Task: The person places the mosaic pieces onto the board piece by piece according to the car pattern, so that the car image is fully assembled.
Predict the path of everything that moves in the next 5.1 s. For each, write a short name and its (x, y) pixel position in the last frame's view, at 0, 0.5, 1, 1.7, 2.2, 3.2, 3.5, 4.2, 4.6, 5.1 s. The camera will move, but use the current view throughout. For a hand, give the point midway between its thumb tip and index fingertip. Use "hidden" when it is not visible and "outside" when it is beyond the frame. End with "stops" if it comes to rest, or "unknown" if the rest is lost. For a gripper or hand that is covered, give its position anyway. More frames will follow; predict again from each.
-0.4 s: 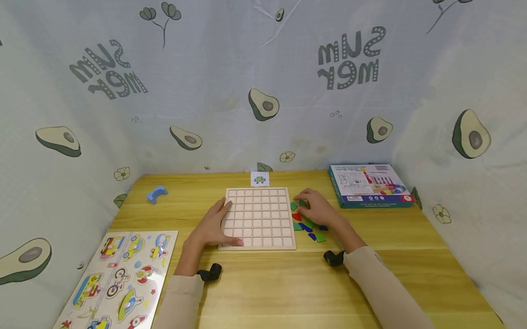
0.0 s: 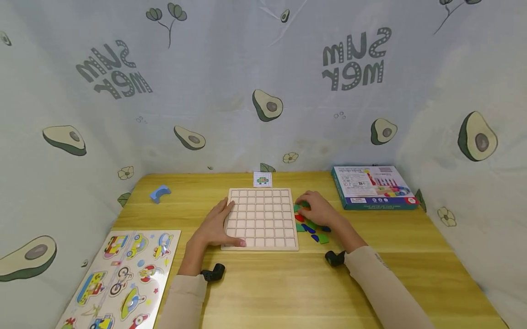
dark green quarter-circle tile: (297, 207) (298, 206) (286, 206) (262, 205) (251, 205) stops
right hand: (307, 208) (309, 208) (298, 208) (273, 207) (261, 206) (268, 205) (283, 202) (319, 201) (327, 204) (328, 205)

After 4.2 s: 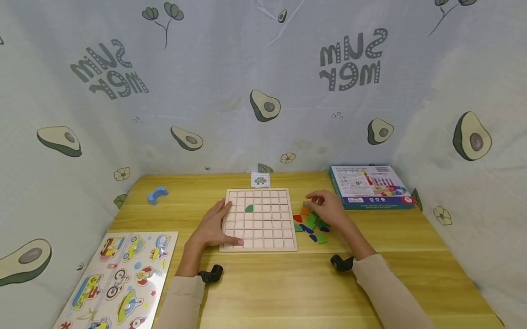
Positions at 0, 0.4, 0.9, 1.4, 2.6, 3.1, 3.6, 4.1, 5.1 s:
light green square tile: (313, 204) (313, 204) (313, 204) (312, 204) (280, 204) (265, 206) (258, 207) stops
right hand: (317, 201) (325, 204) (326, 205) (326, 205) (293, 206) (277, 207) (270, 208) (268, 209) (295, 205)

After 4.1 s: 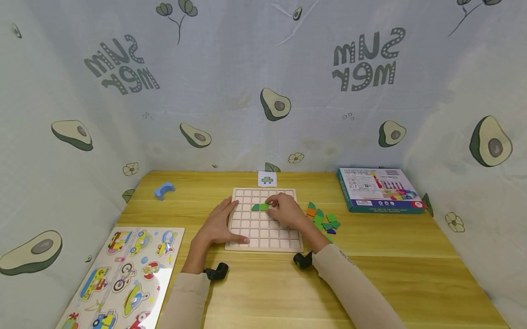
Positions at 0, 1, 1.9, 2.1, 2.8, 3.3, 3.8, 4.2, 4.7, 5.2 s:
dark green quarter-circle tile: (311, 206) hidden (312, 203) (311, 202) (311, 200) (304, 201) (292, 204) (279, 207) (274, 207) (273, 208)
right hand: (275, 209) (303, 206) (322, 202) (322, 201) (322, 203) (314, 204) (300, 207) (288, 209) (282, 209) (281, 209)

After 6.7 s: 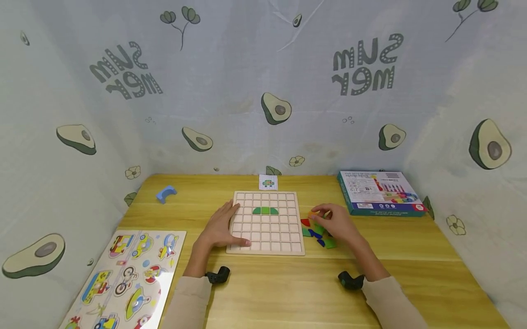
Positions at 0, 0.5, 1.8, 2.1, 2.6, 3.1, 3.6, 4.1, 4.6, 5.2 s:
dark green quarter-circle tile: (321, 216) (321, 216) (321, 212) (322, 213) (323, 212) (316, 211) (293, 212) (269, 215) (254, 217) (247, 218)
right hand: (322, 215) (336, 216) (334, 215) (335, 216) (336, 216) (328, 213) (305, 214) (279, 217) (264, 219) (256, 219)

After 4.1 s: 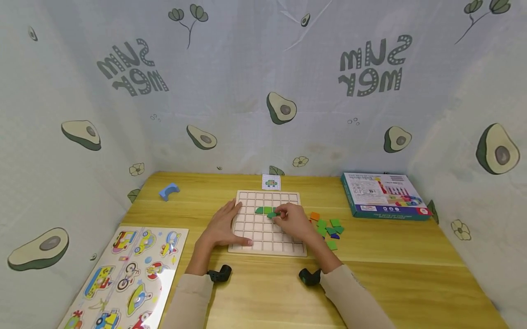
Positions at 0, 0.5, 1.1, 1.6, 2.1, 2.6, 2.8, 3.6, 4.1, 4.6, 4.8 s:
dark green quarter-circle tile: (272, 215) (256, 216) (250, 217) stops
right hand: (282, 218) (267, 218) (259, 219) (263, 218) (287, 215) (315, 216) (324, 217) (347, 223) stops

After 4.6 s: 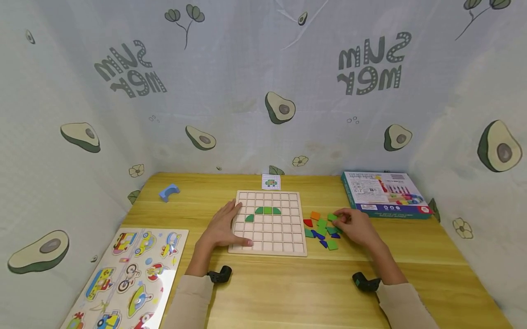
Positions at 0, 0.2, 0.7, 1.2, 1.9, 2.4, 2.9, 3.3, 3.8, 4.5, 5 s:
light green square tile: (332, 218) (332, 217) (323, 213) (305, 215) (275, 218) (261, 218) stops
right hand: (345, 221) (344, 220) (334, 216) (316, 218) (285, 220) (271, 219) (267, 219) (268, 219) (288, 219) (320, 217) (326, 217)

